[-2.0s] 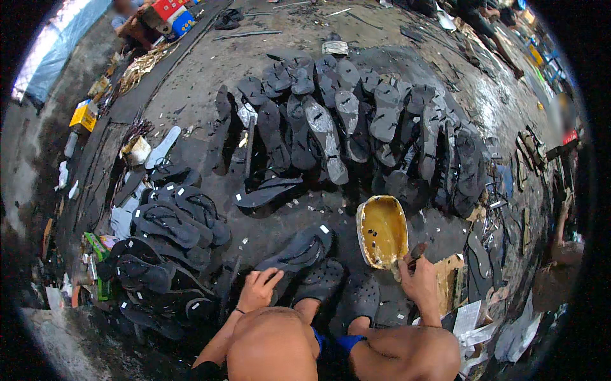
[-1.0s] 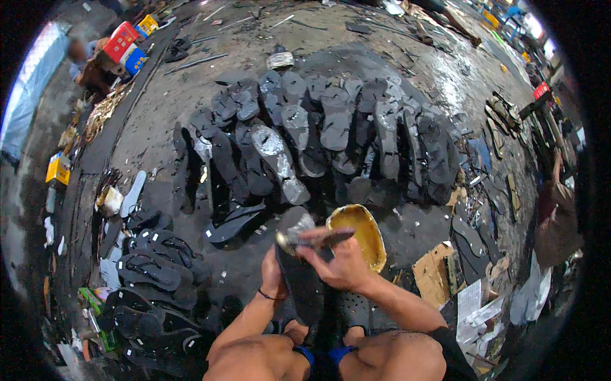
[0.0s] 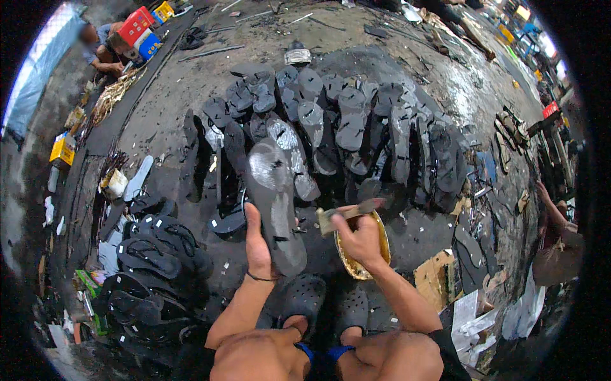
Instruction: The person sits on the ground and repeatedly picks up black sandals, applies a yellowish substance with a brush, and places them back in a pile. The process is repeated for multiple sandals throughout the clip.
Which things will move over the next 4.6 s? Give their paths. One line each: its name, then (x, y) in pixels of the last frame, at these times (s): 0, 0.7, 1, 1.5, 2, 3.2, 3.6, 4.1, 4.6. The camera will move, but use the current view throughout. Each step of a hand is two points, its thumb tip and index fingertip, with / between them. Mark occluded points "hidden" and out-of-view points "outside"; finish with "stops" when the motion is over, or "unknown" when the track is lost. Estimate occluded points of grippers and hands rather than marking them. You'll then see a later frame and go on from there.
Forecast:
wooden-handled glue brush: (348, 212) (319, 230) (349, 234) (389, 256) (382, 256) (393, 263) (389, 265) (379, 261) (327, 224)
black flip-flop sandal: (275, 205) (256, 208) (201, 144) stops
black flip-flop sandal: hidden hidden hidden hidden hidden (185, 241) (268, 261) (272, 256) (293, 245)
left hand: (245, 206)/(279, 202) (233, 205)/(256, 197) (181, 187)/(187, 183) (199, 258)/(179, 232) (194, 245)/(167, 231) (173, 282)/(158, 266) (258, 291)/(247, 279) (288, 267)/(279, 248) (272, 223)/(289, 218)
right hand: (320, 225)/(322, 219) (307, 239)/(307, 230) (340, 241)/(342, 231) (380, 260)/(390, 255) (372, 264)/(383, 264) (382, 273)/(391, 269) (378, 276)/(386, 268) (370, 266)/(370, 260) (316, 232)/(319, 219)

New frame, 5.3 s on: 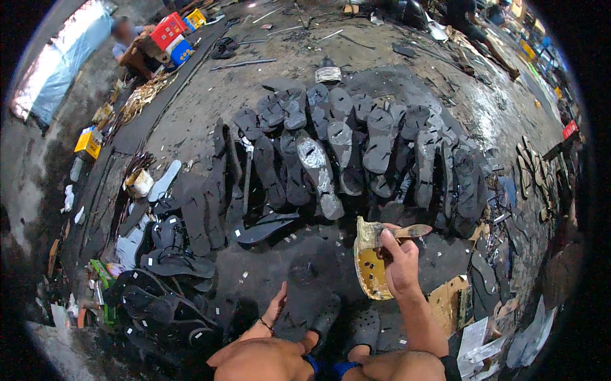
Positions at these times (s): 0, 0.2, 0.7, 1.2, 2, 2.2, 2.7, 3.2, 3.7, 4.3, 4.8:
wooden-handled glue brush: (391, 232) (378, 239) (379, 230) (370, 229) (417, 253) (417, 288) (405, 270) (358, 249) (345, 259) (370, 242) (373, 238)
black flip-flop sandal: (305, 291) (313, 292) (301, 212) (292, 216) (243, 140) stops
black flip-flop sandal: hidden hidden hidden hidden hidden (226, 240) (293, 286) (320, 267) (323, 270) (313, 228) (312, 220)
left hand: (284, 282)/(308, 283) (291, 294)/(320, 295) (278, 219)/(316, 216) (274, 221)/(309, 223) (201, 220)/(189, 219) (229, 257)/(209, 236) (317, 298)/(308, 268) (303, 244)/(324, 239) (302, 244)/(322, 244) (283, 220)/(318, 221) (275, 215)/(314, 214)
right hand: (380, 237)/(376, 231) (370, 243)/(370, 233) (349, 243)/(351, 236) (342, 244)/(344, 236) (401, 260)/(407, 255) (405, 296)/(413, 293) (387, 281)/(389, 274) (342, 254)/(346, 244) (345, 254)/(346, 243) (351, 251)/(354, 244) (358, 245)/(361, 238)

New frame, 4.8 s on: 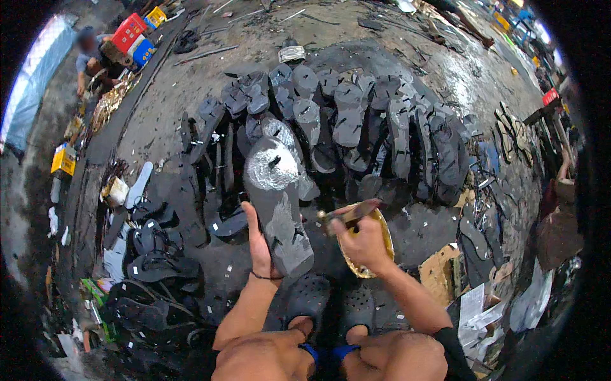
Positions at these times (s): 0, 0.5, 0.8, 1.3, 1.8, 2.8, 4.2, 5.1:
wooden-handled glue brush: (348, 215) (392, 227) (402, 239) (401, 266) (388, 261) (319, 236) (372, 219) (410, 259)
black flip-flop sandal: (279, 205) (317, 103) (348, 112) stops
black flip-flop sandal: hidden hidden hidden hidden (291, 270) (289, 243) (296, 145) (285, 103)
left hand: (241, 205)/(282, 198) (263, 120)/(287, 115) (240, 218)/(235, 209) (198, 244)/(183, 230) (313, 276)/(303, 251) (272, 224)/(292, 224) (260, 129)/(294, 126) (218, 273)/(220, 251)
right hand: (332, 225)/(335, 217) (379, 231)/(379, 221) (391, 241)/(396, 232) (388, 274)/(399, 267) (374, 273)/(378, 266) (318, 237)/(313, 234) (346, 231)/(347, 220) (396, 271)/(406, 265)

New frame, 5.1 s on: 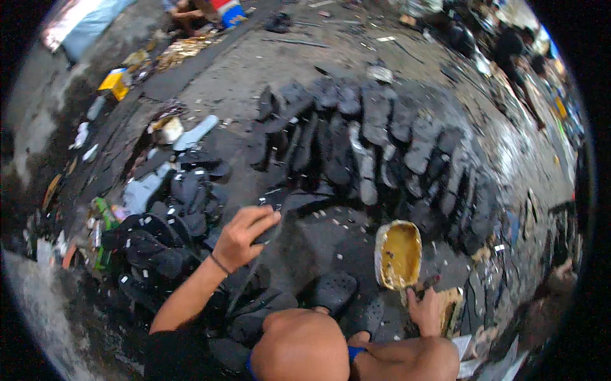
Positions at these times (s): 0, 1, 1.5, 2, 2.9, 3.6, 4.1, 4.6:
wooden-handled glue brush: (423, 287) (396, 221) (408, 216) (392, 237) (409, 225) (413, 258) (425, 283) (405, 284)
black flip-flop sandal: (258, 262) (345, 254) (353, 251) (335, 248) (348, 194) (403, 139) stops
black flip-flop sandal: hidden hidden hidden hidden hidden hidden (204, 234) (323, 256)
left hand: (261, 241)/(276, 220) (332, 219)/(348, 216) (334, 220)/(349, 217) (312, 235)/(336, 240) (327, 187)/(358, 202) (305, 250)/(305, 251) (216, 272)/(222, 244) (330, 283)/(321, 255)
right hand: (409, 293)/(417, 292) (377, 228)/(382, 219) (390, 221)/(392, 216) (386, 236)/(381, 231) (386, 228)/(386, 223) (413, 257)/(418, 251) (411, 285)/(423, 285) (400, 286)/(402, 282)

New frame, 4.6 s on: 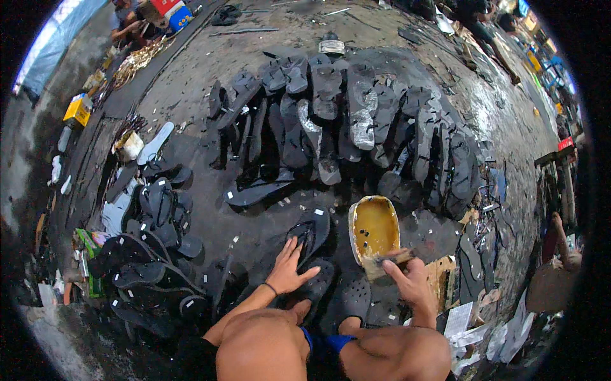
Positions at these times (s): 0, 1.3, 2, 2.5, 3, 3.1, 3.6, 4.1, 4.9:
wooden-handled glue brush: (390, 262) (370, 205) (362, 206) (367, 204) (384, 222) (408, 227) (407, 260) (406, 266) (358, 229)
black flip-flop sandal: (301, 243) (317, 225) (298, 192) (299, 187) (273, 109) stops
black flip-flop sandal: hidden hidden hidden hidden hidden hidden (147, 191) (300, 248) (342, 226)
left hand: (313, 270)/(300, 242) (296, 199)/(320, 203) (271, 181)/(303, 184) (268, 178)/(305, 182) (233, 145)/(233, 141) (209, 185)/(198, 173) (164, 217)/(154, 204) (317, 262)/(320, 238) (310, 207)/(326, 209)
right hand: (384, 265)/(386, 260) (344, 215)/(345, 207) (346, 212)/(348, 206) (351, 210)/(352, 205) (373, 222)/(375, 215) (390, 229)/(394, 222) (397, 266)/(404, 260) (391, 272)/(394, 265) (348, 218)/(353, 208)

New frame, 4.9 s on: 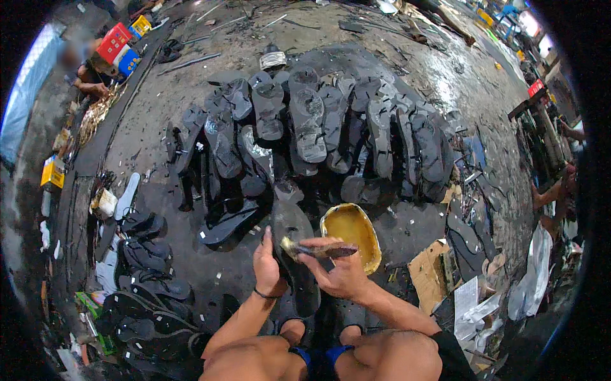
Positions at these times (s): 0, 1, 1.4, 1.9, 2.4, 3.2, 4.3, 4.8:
wooden-handled glue brush: (320, 250) (295, 251) (349, 212) (398, 237) (393, 263) (384, 242) (329, 221) (318, 233)
black flip-flop sandal: (295, 255) (271, 207) (274, 205) (348, 132) stops
black flip-flop sandal: hidden hidden hidden hidden (175, 273) (300, 272) (276, 253) (275, 238)
left hand: (273, 235)/(291, 232) (254, 218)/(285, 218) (254, 209)/(288, 203) (312, 215)/(310, 203) (184, 279)/(179, 264) (317, 276)/(314, 256) (255, 241)/(271, 229) (243, 244)/(280, 237)
right hand: (307, 242)/(311, 230) (296, 246)/(295, 235) (318, 231)/(320, 224) (382, 237)/(386, 227) (385, 265)/(393, 260) (371, 247)/(368, 237) (307, 232)/(307, 222) (304, 244)/(304, 235)

